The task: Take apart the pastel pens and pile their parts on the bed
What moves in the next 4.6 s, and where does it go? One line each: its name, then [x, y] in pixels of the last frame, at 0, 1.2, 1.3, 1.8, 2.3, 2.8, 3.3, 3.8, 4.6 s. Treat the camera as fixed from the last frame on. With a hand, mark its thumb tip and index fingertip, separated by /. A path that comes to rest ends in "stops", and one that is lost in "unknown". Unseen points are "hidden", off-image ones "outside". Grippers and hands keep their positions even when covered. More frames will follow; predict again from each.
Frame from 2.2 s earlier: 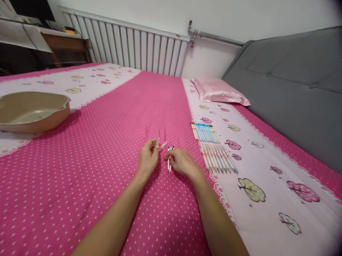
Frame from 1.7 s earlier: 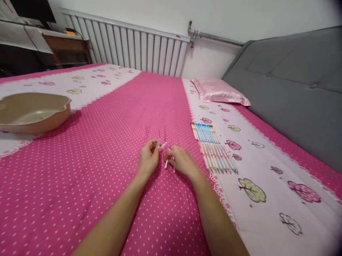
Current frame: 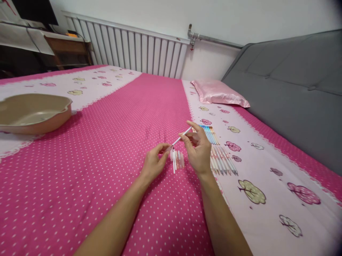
pink pen barrel: [163, 147] [163, 147] [163, 147] [163, 147] [170, 144] [192, 130] [194, 129] [183, 135] [179, 139]
white ink refill: [181, 137] [154, 135] [151, 136] [160, 143] [162, 141] [173, 145] [179, 145] [175, 147] hidden
pink pen tip section: [168, 149] [153, 144] [150, 144] [157, 150] [161, 150] [170, 153] stops
left hand: [170, 151]/[172, 147] [156, 144]/[158, 141] [152, 145]/[154, 142] [159, 153]/[163, 152] [164, 150]/[166, 149] [173, 155]/[175, 151] [176, 157]/[179, 155] [175, 155]/[179, 151] [174, 155]/[178, 150]
right hand: [184, 135]/[187, 122] [182, 142]/[180, 127] [181, 145]/[178, 134] [168, 152]/[164, 145] [168, 147]/[166, 148] [188, 133]/[188, 132] [188, 132]/[188, 132] [179, 137]/[179, 135] [176, 140]/[175, 137]

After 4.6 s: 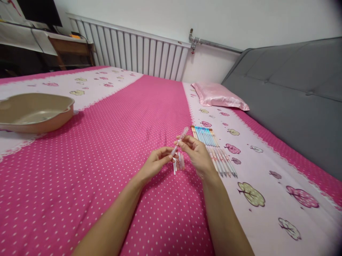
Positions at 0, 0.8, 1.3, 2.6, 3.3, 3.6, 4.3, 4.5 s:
left hand: [175, 156]/[179, 151] [175, 157]/[181, 159] [177, 160]/[180, 158] [179, 163]/[182, 160] [178, 161]/[183, 160] [179, 163]/[184, 160] stops
right hand: [178, 141]/[177, 138] [178, 145]/[176, 139] [175, 147]/[179, 145] [174, 148]/[177, 139] [179, 147]/[179, 137] [174, 147]/[178, 138] stops

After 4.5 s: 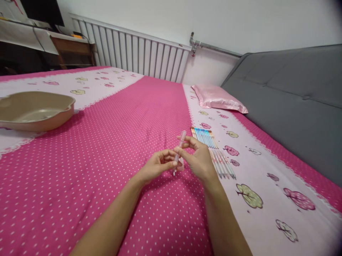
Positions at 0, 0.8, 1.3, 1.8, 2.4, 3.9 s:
pink pen barrel: [180, 146] [179, 147] [178, 145] [178, 144] [170, 142] [190, 143]
left hand: [179, 164]/[181, 160] [177, 160]/[182, 164] [178, 161]/[179, 161] [179, 162]/[174, 159] [176, 158]/[167, 153] [170, 148]/[166, 150]
right hand: [176, 147]/[178, 138] [177, 147]/[173, 139] [174, 147]/[172, 140] [173, 148]/[171, 141] [168, 152]/[171, 143] [194, 153]/[191, 152]

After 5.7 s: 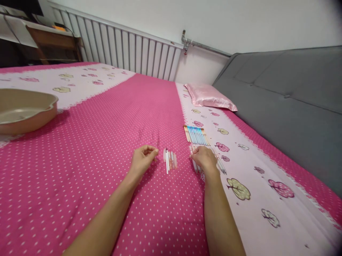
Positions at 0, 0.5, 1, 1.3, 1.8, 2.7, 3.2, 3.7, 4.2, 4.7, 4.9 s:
white ink refill: [167, 164] [167, 164] [167, 164] [167, 164] [167, 164] [172, 148] [187, 130] [185, 133] [181, 133] [177, 134] [177, 134]
lilac pen tip section: [164, 156] [164, 156] [161, 154] [159, 153] [156, 151] [158, 150] [162, 150] [169, 153] stops
left hand: [160, 150]/[158, 152] [160, 151]/[158, 154] [166, 162]/[172, 155] [166, 167]/[172, 163] [153, 157]/[158, 157] [161, 157]/[163, 160] [163, 151]/[164, 149] [169, 156]/[171, 154] stops
right hand: [192, 156]/[194, 154] [171, 162]/[172, 157] [176, 156]/[173, 150] [170, 157]/[166, 155] [170, 154]/[164, 152] [174, 146]/[170, 145] [179, 139]/[179, 132] [179, 142]/[195, 115] [176, 144]/[187, 117] [174, 144]/[181, 120] [174, 144]/[180, 120]

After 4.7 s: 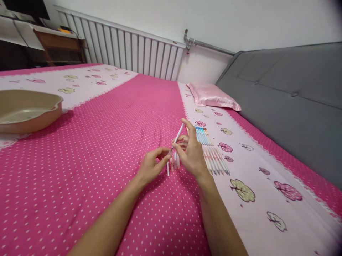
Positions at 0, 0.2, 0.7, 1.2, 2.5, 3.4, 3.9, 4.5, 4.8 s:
white ink refill: [178, 134] [178, 133] [169, 145] [167, 141] [166, 141] [166, 142] [168, 144] [174, 147] [175, 147]
lilac pen tip section: [170, 152] [170, 153] [167, 153] [165, 149] [163, 150] [164, 149] [166, 151] [170, 156] [170, 156]
lilac pen barrel: [178, 161] [178, 161] [178, 161] [178, 161] [176, 156] [174, 148] [187, 130] [188, 129] [185, 130]
left hand: [171, 156]/[174, 152] [171, 156]/[174, 152] [170, 153]/[173, 150] [167, 151]/[168, 149] [166, 151]/[167, 149] [167, 151]/[167, 149] [168, 153]/[169, 151] [173, 157]/[174, 157] [173, 158]/[175, 158]
right hand: [176, 144]/[183, 119] [176, 144]/[182, 120] [175, 143]/[168, 133] [189, 142]/[184, 132] [175, 161]/[178, 158] [175, 155]/[174, 149] [182, 136]/[186, 128] stops

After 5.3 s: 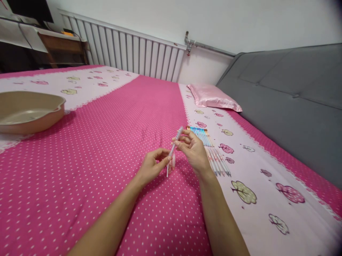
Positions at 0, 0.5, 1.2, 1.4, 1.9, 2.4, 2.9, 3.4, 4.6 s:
lilac pen barrel: [178, 136] [176, 140] [173, 144] [173, 146] [173, 149] stops
right hand: [174, 141]/[177, 133] [174, 142]/[176, 134] [172, 146]/[173, 136] [172, 147]/[173, 138] [173, 147]/[172, 139] [170, 149]/[173, 144] [174, 146]/[170, 135] [171, 151]/[170, 141] [174, 147]/[171, 134]

